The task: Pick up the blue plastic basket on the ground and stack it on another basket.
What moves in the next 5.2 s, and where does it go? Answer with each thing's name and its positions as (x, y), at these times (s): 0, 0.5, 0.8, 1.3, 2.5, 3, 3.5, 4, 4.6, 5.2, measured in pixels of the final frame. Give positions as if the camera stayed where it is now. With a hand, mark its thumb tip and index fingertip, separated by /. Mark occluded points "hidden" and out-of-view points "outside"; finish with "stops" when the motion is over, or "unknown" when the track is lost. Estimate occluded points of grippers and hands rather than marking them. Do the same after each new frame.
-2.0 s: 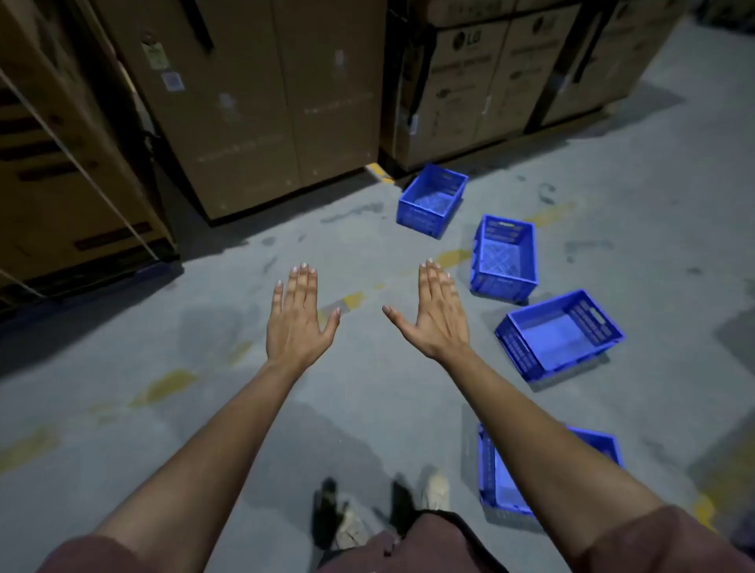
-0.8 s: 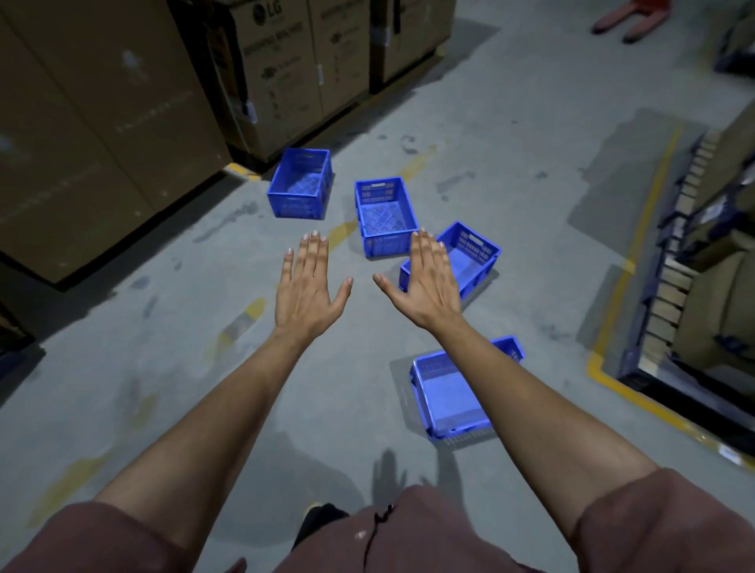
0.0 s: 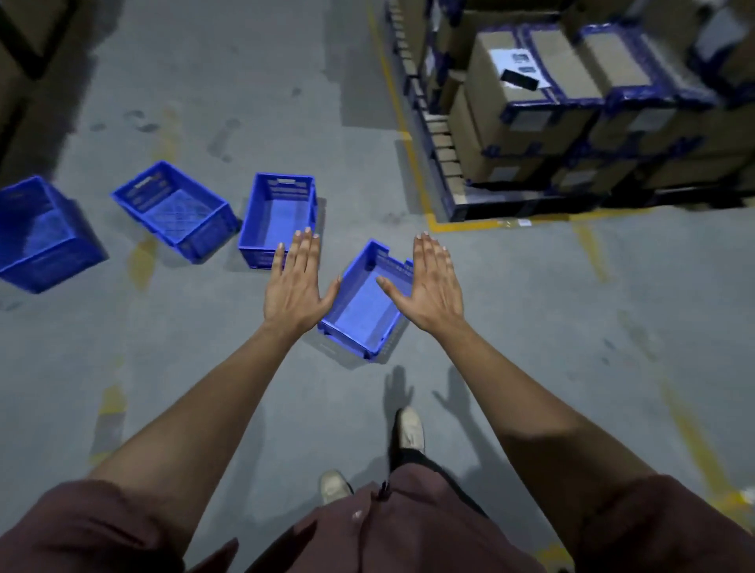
blue plastic basket with broken handle: (370, 301) (370, 301) (370, 301) (370, 301) (370, 301) (372, 299) (375, 292) (373, 251) (288, 322) (133, 503)
left hand: (335, 277)/(309, 237) (336, 271)/(311, 233) (330, 252)/(300, 222) (325, 246)/(303, 258) (367, 281)/(370, 291) (349, 319)/(340, 340) (341, 323)/(344, 333) (323, 299)/(339, 308) (251, 459)/(271, 461) outside
right hand: (383, 277)/(424, 241) (387, 274)/(426, 240) (382, 243)/(412, 211) (385, 210)/(403, 210) (392, 218)/(409, 233) (386, 257)/(396, 264) (396, 252)/(398, 249) (389, 189)/(386, 187) (288, 218)/(296, 218) (113, 364)/(127, 358)

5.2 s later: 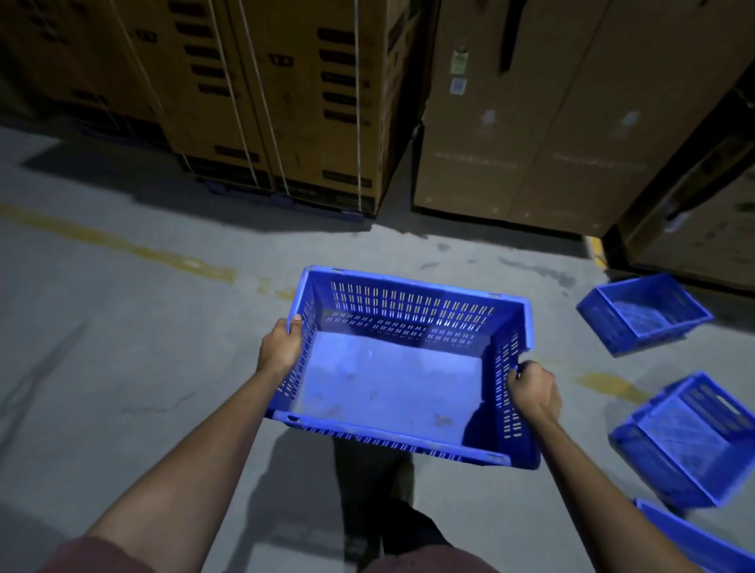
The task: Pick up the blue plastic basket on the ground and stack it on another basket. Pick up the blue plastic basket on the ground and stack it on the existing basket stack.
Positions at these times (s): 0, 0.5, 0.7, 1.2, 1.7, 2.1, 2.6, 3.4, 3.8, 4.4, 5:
blue plastic basket with broken handle: (403, 369) (370, 275) (358, 252) (341, 217) (341, 220) (347, 255) (349, 277) (358, 274) stops
left hand: (296, 316)/(293, 333) (276, 232)/(276, 250) (271, 204)/(270, 221) (269, 164)/(268, 181) (282, 171)/(283, 185) (299, 219)/(301, 228) (307, 254)/(309, 252) (306, 152)/(301, 137) (300, 137)/(300, 116) (383, 197)/(401, 175) (503, 379)/(534, 350)
right hand: (513, 374)/(517, 383) (456, 259)/(456, 265) (434, 236)/(435, 243) (402, 200)/(403, 206) (391, 202)/(392, 205) (383, 251)/(386, 248) (383, 273)/(387, 269) (344, 152)/(372, 152) (326, 132)/(364, 125) (402, 214)/(454, 229) (545, 454)/(644, 539)

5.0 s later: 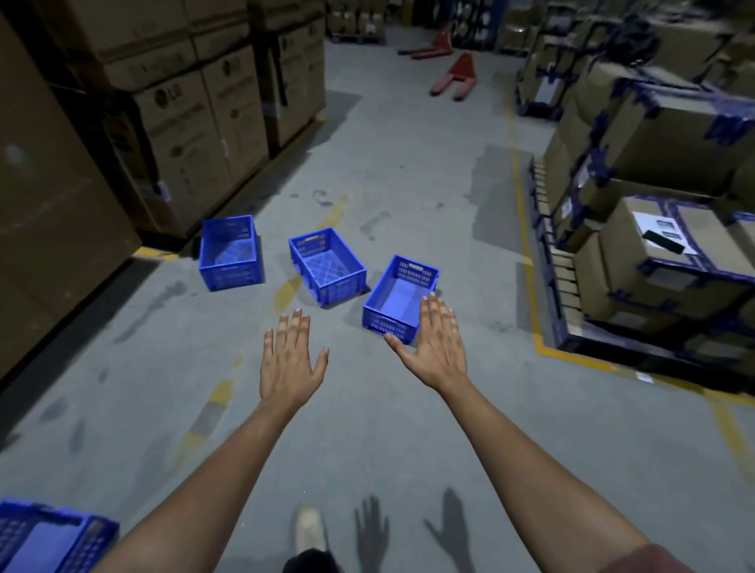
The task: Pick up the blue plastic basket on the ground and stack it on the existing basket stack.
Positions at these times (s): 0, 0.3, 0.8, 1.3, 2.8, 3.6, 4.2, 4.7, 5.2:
blue plastic basket with solid bottom: (400, 299) (400, 299) (400, 299) (400, 299) (401, 307) (422, 285) (415, 246) (404, 249) (382, 283)
left hand: (323, 353)/(303, 323) (362, 307)/(346, 282) (409, 243)/(395, 231) (423, 227)/(404, 229) (394, 299)/(390, 308) (403, 285)/(406, 288) (412, 235)/(415, 242) (415, 245)/(415, 250) (402, 289)/(404, 292)
right hand: (389, 335)/(428, 299) (422, 288)/(454, 265) (450, 222)/(475, 212) (465, 196)/(473, 194) (411, 252)/(417, 263) (432, 220)/(441, 236) (436, 176)/(444, 186) (421, 172)/(429, 183) (394, 196)/(406, 207)

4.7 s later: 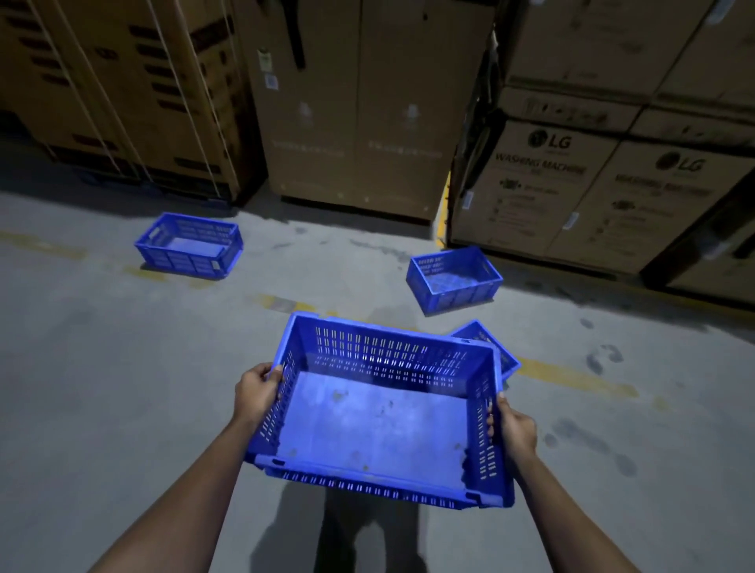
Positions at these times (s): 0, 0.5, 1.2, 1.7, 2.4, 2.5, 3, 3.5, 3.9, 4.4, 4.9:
blue plastic basket with solid bottom: (383, 411) (277, 366) (196, 263) (122, 210) (112, 163) (113, 160) (130, 165) (169, 200) (176, 206) (174, 209) (171, 212)
left hand: (278, 369)/(279, 375) (172, 336)/(178, 343) (95, 256)/(103, 263) (34, 199)/(41, 205) (49, 157)/(55, 161) (52, 155)/(58, 160) (87, 160)/(93, 160) (131, 192)/(135, 195) (146, 194)/(149, 192) (147, 197)/(145, 195) (145, 199)/(137, 199)
right hand: (495, 396)/(486, 422) (389, 340)/(382, 366) (279, 232)/(282, 260) (204, 191)/(206, 215) (179, 152)/(177, 169) (179, 151)/(176, 165) (184, 170)/(177, 175) (216, 204)/(212, 210) (224, 213)/(218, 217) (219, 212)/(215, 216) (217, 215)/(212, 218)

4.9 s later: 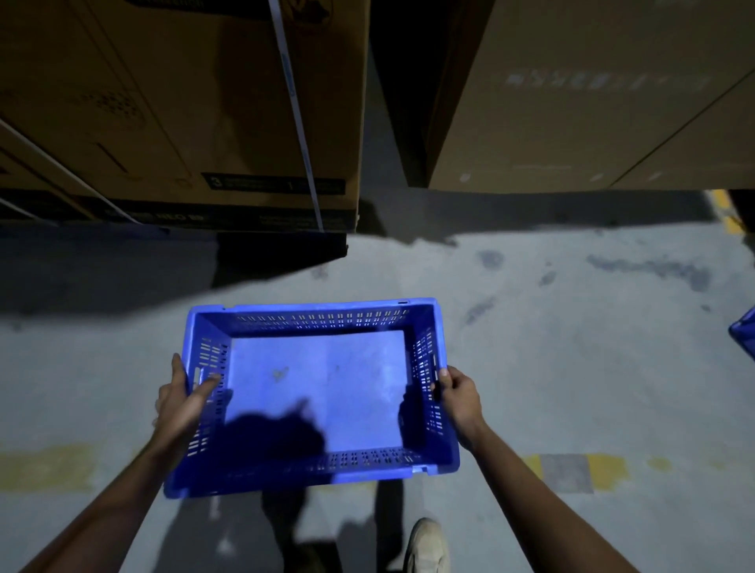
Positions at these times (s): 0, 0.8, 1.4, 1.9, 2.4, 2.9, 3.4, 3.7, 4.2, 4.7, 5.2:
blue plastic basket with solid bottom: (314, 396) (326, 394) (319, 420) stops
left hand: (215, 373)/(179, 361) (233, 381)/(207, 356) (217, 424)/(167, 347) unknown
right hand: (444, 371)/(432, 382) (454, 373)/(446, 379) (412, 398)/(488, 323) unknown

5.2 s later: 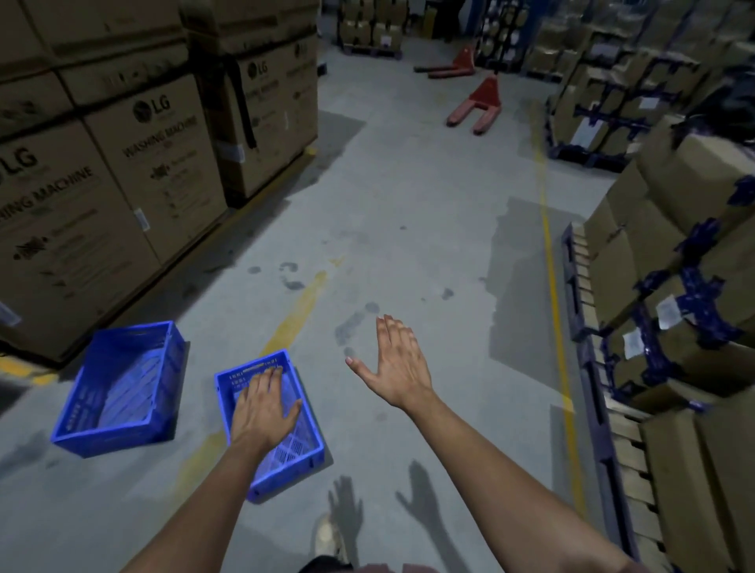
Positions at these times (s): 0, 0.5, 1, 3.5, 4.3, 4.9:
blue plastic basket with lattice bottom: (271, 425) (271, 425) (271, 425) (271, 365) (164, 472) outside
left hand: (299, 398)/(274, 374) (273, 333)/(247, 326) (276, 330)/(243, 346) (271, 412)/(278, 412) outside outside
right hand: (350, 357)/(384, 319) (324, 272)/(341, 247) (311, 243)/(311, 228) (217, 292)/(244, 299) (64, 349)/(119, 359) outside

